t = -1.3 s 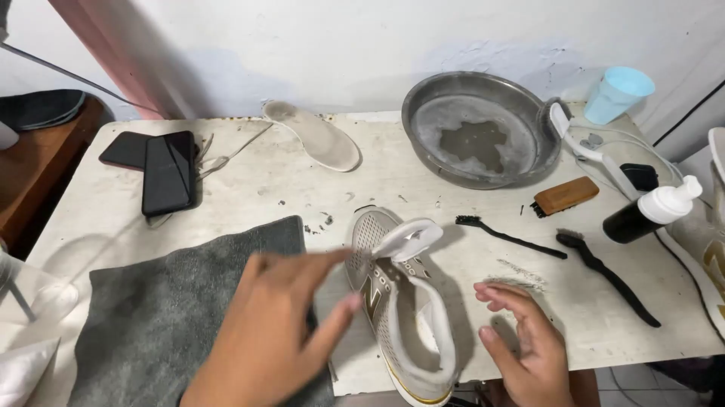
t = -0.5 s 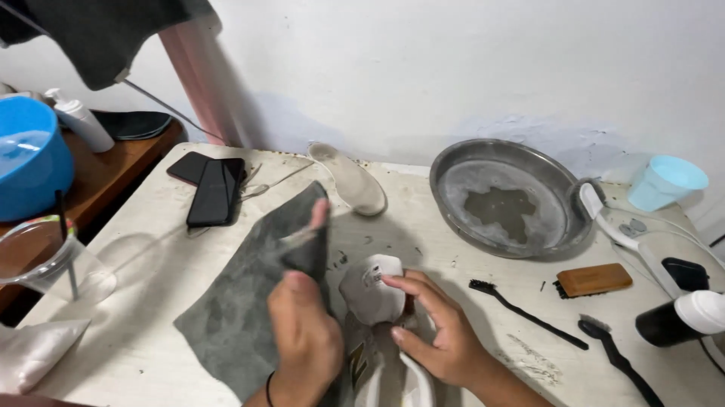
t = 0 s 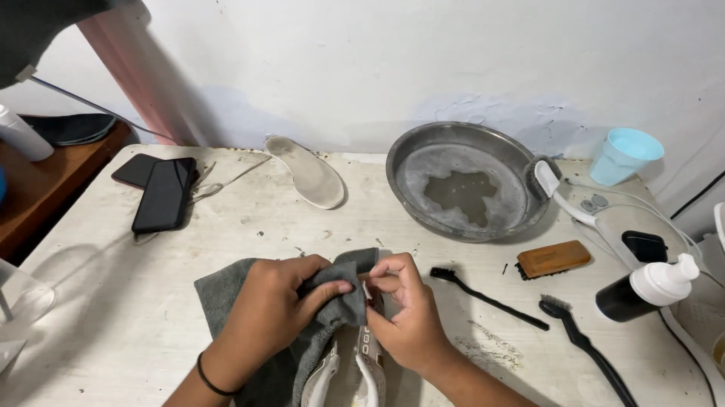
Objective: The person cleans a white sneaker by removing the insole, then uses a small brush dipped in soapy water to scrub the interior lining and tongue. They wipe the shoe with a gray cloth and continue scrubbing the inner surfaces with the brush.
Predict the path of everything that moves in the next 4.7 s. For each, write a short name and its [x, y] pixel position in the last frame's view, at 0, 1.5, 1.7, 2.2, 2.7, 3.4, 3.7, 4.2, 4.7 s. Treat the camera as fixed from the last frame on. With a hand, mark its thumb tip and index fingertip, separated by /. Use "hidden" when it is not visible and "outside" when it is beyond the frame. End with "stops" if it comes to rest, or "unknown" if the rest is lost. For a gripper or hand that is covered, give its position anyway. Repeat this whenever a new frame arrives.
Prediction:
white sneaker with gold logo: [349, 362] [347, 344] [346, 346] [355, 332] [360, 321] [365, 314] [362, 303] [362, 309] [367, 302]
gray cloth: [278, 328] [44, 320] [23, 322] [189, 320] stops
left hand: [347, 288]/[331, 285] outside outside [348, 289]/[331, 246] [350, 253]/[360, 253] [358, 267]/[361, 266] [350, 256]/[349, 259] [353, 278]/[359, 260] [336, 238]/[360, 231]
right hand: [351, 303]/[373, 280] [354, 294]/[358, 273] [354, 295]/[361, 279] [373, 267]/[374, 263] [380, 264]/[380, 253] [409, 253]/[405, 233] [393, 263]/[397, 269] [394, 276]/[393, 259] [389, 280]/[406, 283]

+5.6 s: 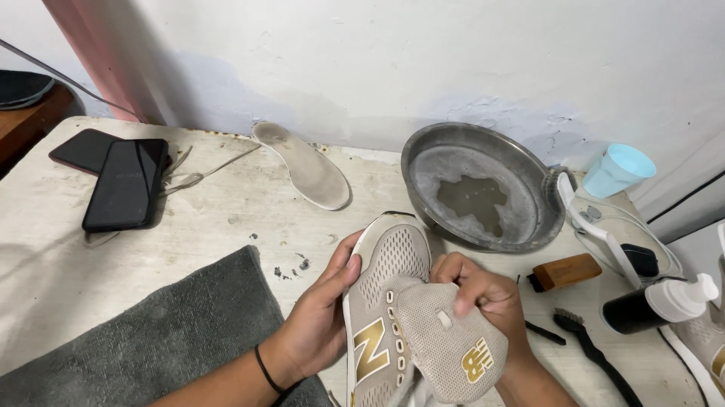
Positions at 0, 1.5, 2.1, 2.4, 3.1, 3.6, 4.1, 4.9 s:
white sneaker with gold logo: [402, 322] [427, 269] [416, 286] [399, 262] [370, 264] [360, 261] [354, 262] [312, 243]
left hand: [358, 258]/[376, 233] [367, 280]/[385, 280] [382, 289]/[392, 258] [365, 245]/[398, 252] [324, 258]/[362, 230] [335, 268]/[347, 239] [345, 277]/[347, 250] [233, 259]/[261, 198]
right hand: [442, 321]/[457, 316] [449, 310]/[475, 343] [427, 379]/[451, 378] [435, 341]/[452, 341] [432, 315]/[442, 325] [437, 300]/[432, 299] [440, 276]/[426, 278] [425, 283]/[407, 270]

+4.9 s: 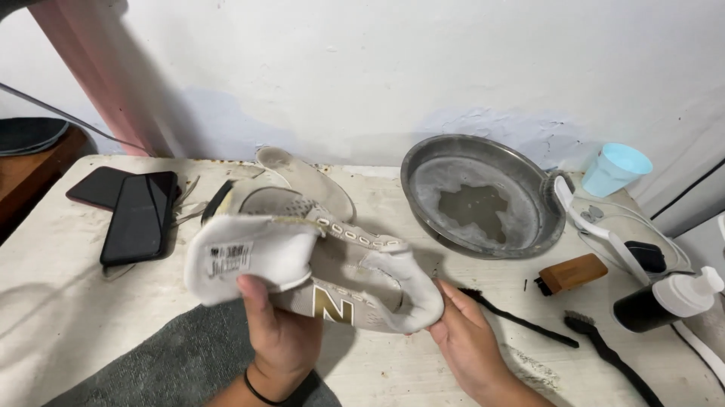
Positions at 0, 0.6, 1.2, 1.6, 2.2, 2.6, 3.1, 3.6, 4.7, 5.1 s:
white sneaker with gold logo: [319, 262] [336, 307] [346, 298] [336, 283] [327, 267] [326, 265] [335, 269] [360, 277] [357, 289] [342, 305]
small thin black brush: [518, 320] [518, 320] [518, 320] [518, 320] [518, 320] [518, 320] [518, 320] [518, 320] [511, 350] [549, 213]
right hand: [432, 293]/[414, 281] [431, 292]/[418, 268] [434, 281]/[418, 264] [438, 279]/[411, 278] [426, 312]/[431, 345] [418, 327]/[440, 352] [420, 328]/[440, 357] [529, 294]/[535, 264] [488, 358]/[524, 335] [547, 219]/[566, 218]

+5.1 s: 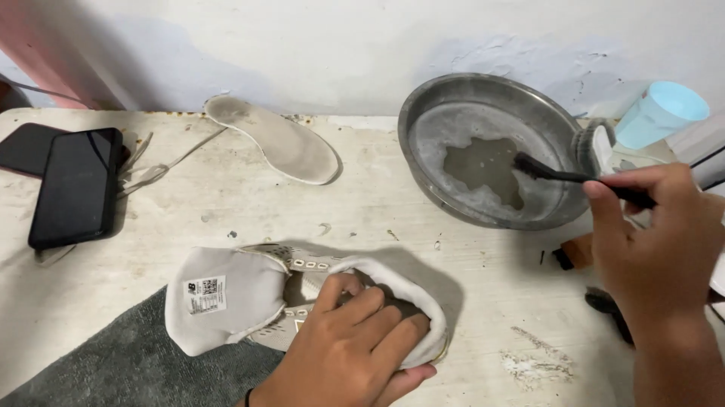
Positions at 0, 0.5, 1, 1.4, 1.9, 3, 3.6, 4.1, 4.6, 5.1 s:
small thin black brush: [587, 181] [544, 183] [566, 175] [618, 148] [590, 174] [670, 154] [717, 155] [613, 171] [589, 179] [656, 159]
left hand: [440, 359]/[420, 326] [443, 366]/[415, 335] [444, 367]/[419, 336] [441, 386]/[416, 347] outside/[413, 364] outside/[415, 360] outside/[415, 361] [441, 405]/[417, 357] [434, 399]/[420, 350] [437, 396]/[419, 349]
right hand: [583, 188]/[609, 187] [557, 178]/[551, 190] [598, 159]/[590, 162] [617, 164]/[611, 167] [609, 182]/[609, 186] [670, 168]/[673, 178] outside [622, 180]/[627, 157] [632, 178]/[616, 170] [675, 168]/[676, 154]

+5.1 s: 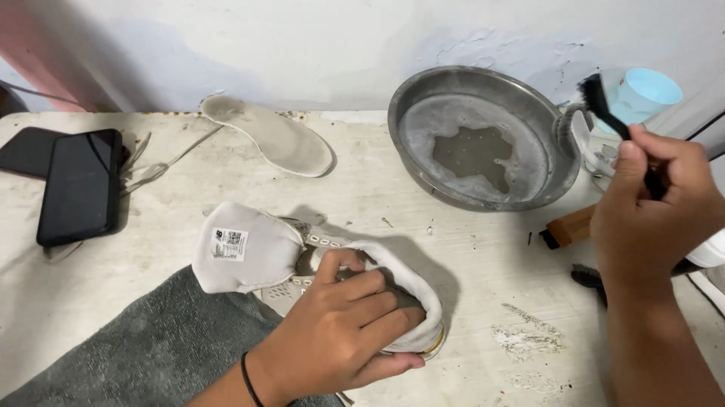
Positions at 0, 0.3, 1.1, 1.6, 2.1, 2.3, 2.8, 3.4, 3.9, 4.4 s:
white sneaker with gold logo: [322, 278] [323, 279] [321, 277] [315, 276] [310, 287] [311, 286] [310, 292] stops
small thin black brush: [625, 136] [575, 152] [622, 148] [476, 309] [465, 313] [476, 286] [479, 275] [454, 299] [458, 293] [464, 296]
left hand: [429, 356]/[412, 318] [430, 355]/[411, 319] [429, 354]/[415, 316] [428, 343]/[418, 311] [430, 327]/[415, 300] [429, 324]/[415, 297] [429, 327]/[413, 283] [430, 324]/[419, 279] stops
right hand: [641, 142]/[642, 129] [594, 150]/[583, 150] [624, 154]/[630, 143] [448, 311]/[478, 297] [440, 292]/[479, 298] [449, 282]/[487, 285] [448, 272]/[488, 288] [434, 280]/[476, 291] [432, 277]/[477, 292] [438, 271]/[489, 291]

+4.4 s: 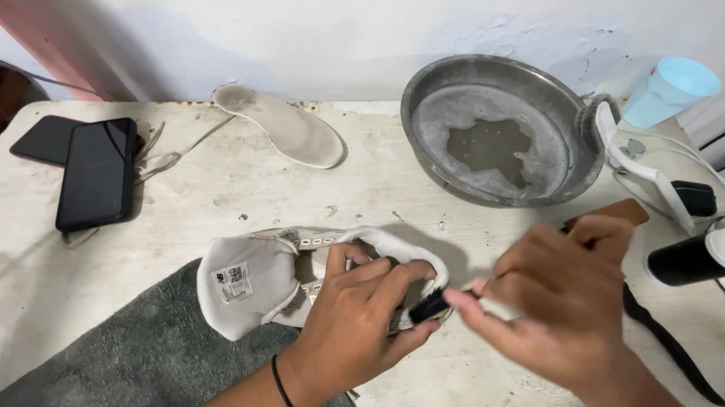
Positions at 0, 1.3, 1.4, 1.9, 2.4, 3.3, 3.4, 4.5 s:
white sneaker with gold logo: [322, 283] [322, 289] [321, 290] [321, 290] [318, 293] [315, 295] [317, 297] [341, 281]
small thin black brush: [473, 294] [489, 270] [477, 287] [485, 267] [486, 264] [476, 285] [485, 271] [494, 279]
left hand: [439, 324]/[428, 275] [440, 305]/[423, 264] [441, 306]/[424, 265] [437, 301]/[421, 260] [437, 300]/[420, 260] [436, 306]/[422, 266] [435, 304]/[421, 265] [442, 350]/[442, 299]
right hand: [447, 267]/[501, 290] [464, 250]/[519, 291] [454, 263]/[508, 298] [446, 262]/[498, 286] [460, 244]/[509, 280] [458, 256]/[508, 294] [460, 253]/[507, 293] [468, 283]/[528, 303]

